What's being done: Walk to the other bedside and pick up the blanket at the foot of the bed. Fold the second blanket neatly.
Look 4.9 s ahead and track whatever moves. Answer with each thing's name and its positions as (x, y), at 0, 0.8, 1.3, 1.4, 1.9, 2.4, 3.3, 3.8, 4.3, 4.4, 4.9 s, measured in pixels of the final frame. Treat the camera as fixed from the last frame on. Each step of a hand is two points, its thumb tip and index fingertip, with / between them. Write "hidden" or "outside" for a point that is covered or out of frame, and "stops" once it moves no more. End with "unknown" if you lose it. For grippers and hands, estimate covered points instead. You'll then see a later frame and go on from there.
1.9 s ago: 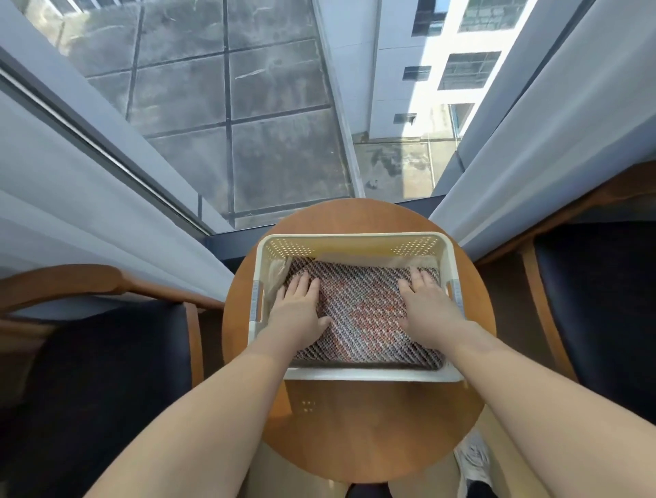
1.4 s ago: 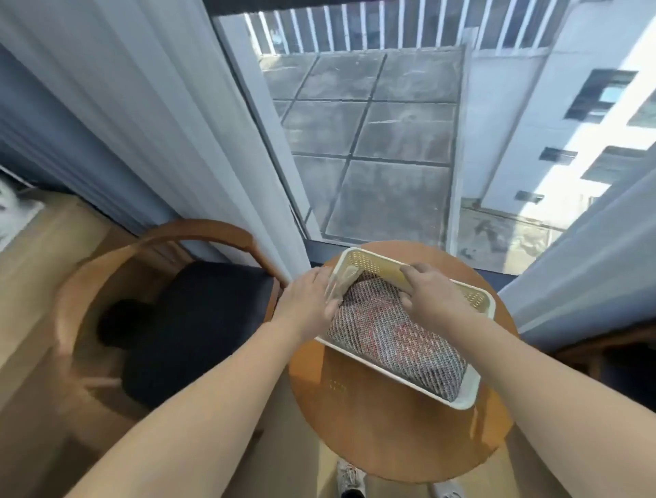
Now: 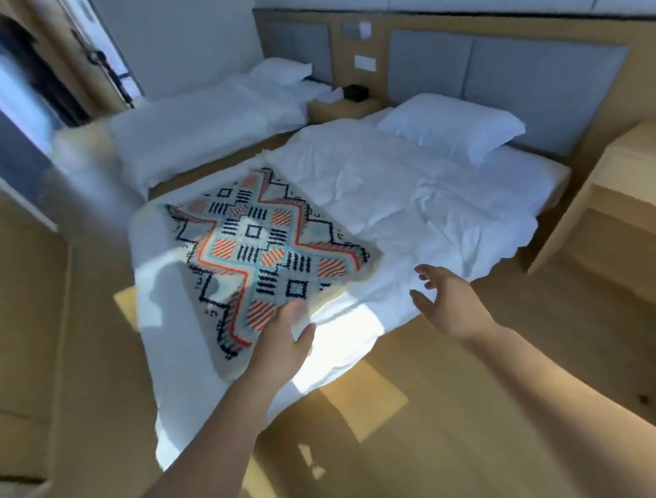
patterned knit blanket with tassels: (261, 252) (261, 252) (261, 252) (261, 252) (276, 254) (274, 247) (268, 229) (274, 254) (266, 250) (264, 245) (264, 244)
left hand: (315, 324)/(304, 299) (293, 324)/(277, 309) (284, 323)/(274, 310) (287, 325)/(277, 312) (282, 344)/(275, 327) (254, 331)/(255, 329) (241, 318)/(244, 319) (237, 369)/(239, 370) (224, 340)/(221, 341) (224, 331)/(222, 334) (223, 303)/(218, 308)
right hand: (417, 293)/(421, 268) (367, 272)/(360, 259) (348, 281)/(345, 272) (349, 283)/(343, 272) (361, 279)/(351, 270) (363, 261)/(359, 264) (364, 239)/(366, 241) (390, 264)/(388, 265) (369, 253)/(371, 255) (363, 247)/(366, 248) (345, 235)/(347, 236)

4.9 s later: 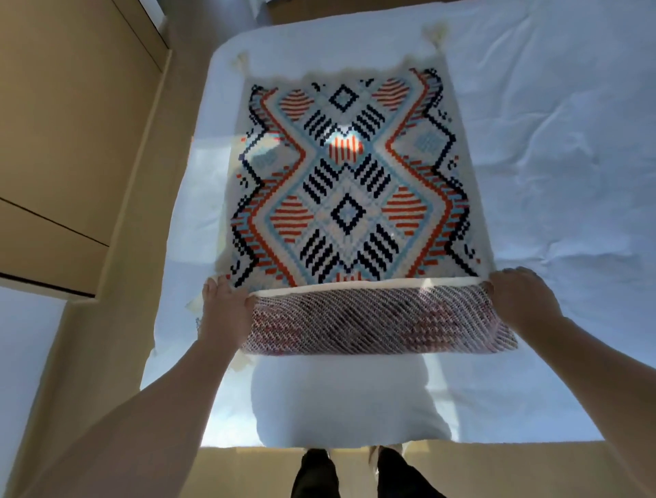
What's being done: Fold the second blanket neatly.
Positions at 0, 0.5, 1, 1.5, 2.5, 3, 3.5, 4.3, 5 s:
patterned knit blanket with tassels: (351, 219) (350, 218) (351, 220) (352, 221) (341, 195) (346, 171) stops
left hand: (247, 298)/(240, 297) (275, 275)/(267, 249) (325, 305)/(314, 279) (291, 356)/(297, 315) (271, 278)/(274, 267) (282, 225)/(278, 206) (295, 234)/(288, 216) (303, 222)/(297, 209) (264, 260)/(277, 235)
right hand: (502, 292)/(505, 296) (459, 283)/(464, 254) (441, 301)/(463, 276) (425, 361)/(434, 315) (459, 275)/(458, 272) (421, 217)/(431, 198) (409, 225)/(406, 200) (408, 219)/(416, 204) (444, 262)/(435, 244)

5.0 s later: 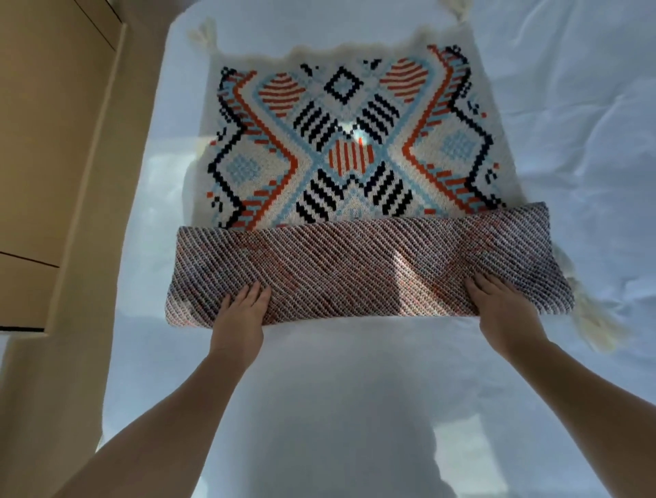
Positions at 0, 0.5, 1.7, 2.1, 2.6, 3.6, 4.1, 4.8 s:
patterned knit blanket with tassels: (359, 195) (362, 254) (350, 188) (350, 191) (353, 194) (358, 210) (354, 213) (358, 225)
left hand: (247, 315)/(264, 277) (227, 390)/(250, 350) (277, 250)/(272, 239) (265, 287)/(274, 249) (245, 276)/(263, 246) (224, 189)/(234, 177) (272, 279)/(271, 237) (303, 289)/(310, 240)
right hand: (491, 310)/(474, 284) (522, 369)/(498, 349) (488, 242)/(489, 220) (467, 282)/(459, 238) (480, 252)/(466, 233) (500, 167)/(492, 154) (467, 272)/(455, 227) (505, 266)/(493, 241)

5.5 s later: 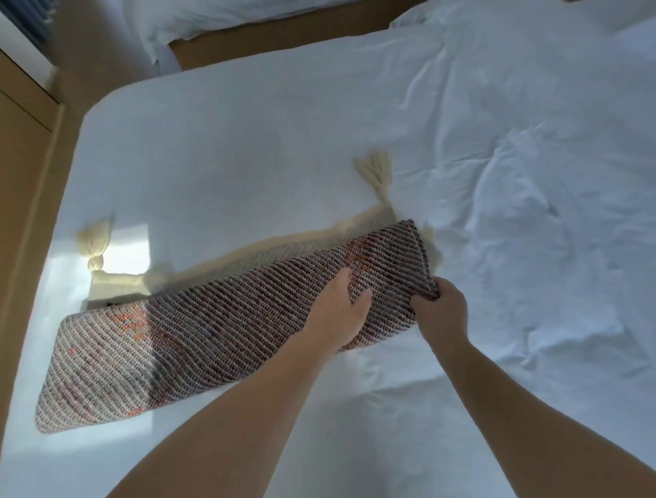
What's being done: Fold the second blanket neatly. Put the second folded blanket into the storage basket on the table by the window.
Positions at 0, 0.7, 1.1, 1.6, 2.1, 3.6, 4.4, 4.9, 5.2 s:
patterned knit blanket with tassels: (246, 318) (236, 305) (216, 321) (138, 333) (129, 343) outside hidden hidden hidden
left hand: (373, 287)/(352, 265) (366, 258)/(355, 251) (265, 254)/(265, 249) (93, 303)/(94, 295) (60, 329)/(63, 339) outside unknown
right hand: (417, 304)/(418, 302) (370, 318)/(370, 280) (307, 328)/(314, 271) (120, 382)/(151, 330) (146, 343)/(172, 314) outside unknown

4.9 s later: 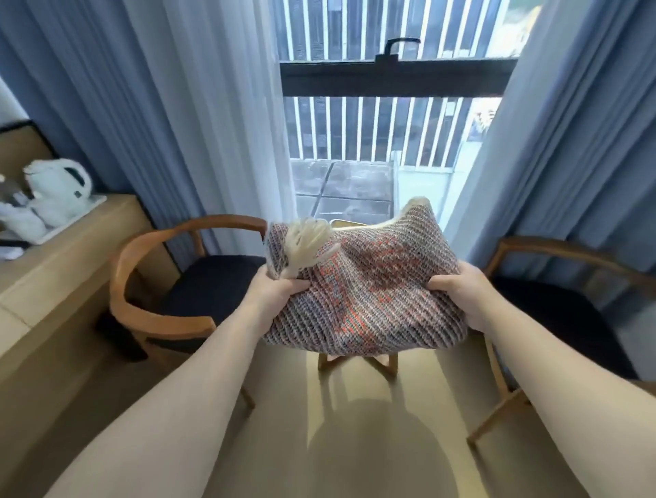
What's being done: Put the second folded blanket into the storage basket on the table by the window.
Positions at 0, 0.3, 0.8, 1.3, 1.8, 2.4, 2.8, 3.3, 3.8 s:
patterned knit blanket with tassels: (364, 287) (432, 279) (441, 239) (396, 197) (376, 226) (365, 243) (366, 244) (364, 258) (362, 247)
left hand: (312, 285)/(298, 266) (381, 268)/(366, 250) (401, 230)/(385, 219) (364, 187)/(358, 185) (352, 217)/(345, 212) (343, 237)/(334, 229) (357, 229)/(356, 212) (353, 233)/(346, 234) (349, 243)/(345, 231)
right hand: (422, 289)/(421, 272) (495, 289)/(491, 271) (496, 239)/(494, 229) (433, 199)/(439, 193) (406, 228)/(412, 225) (391, 250)/(403, 246) (384, 234)/(394, 224) (385, 244)/(392, 242) (379, 246)/(392, 240)

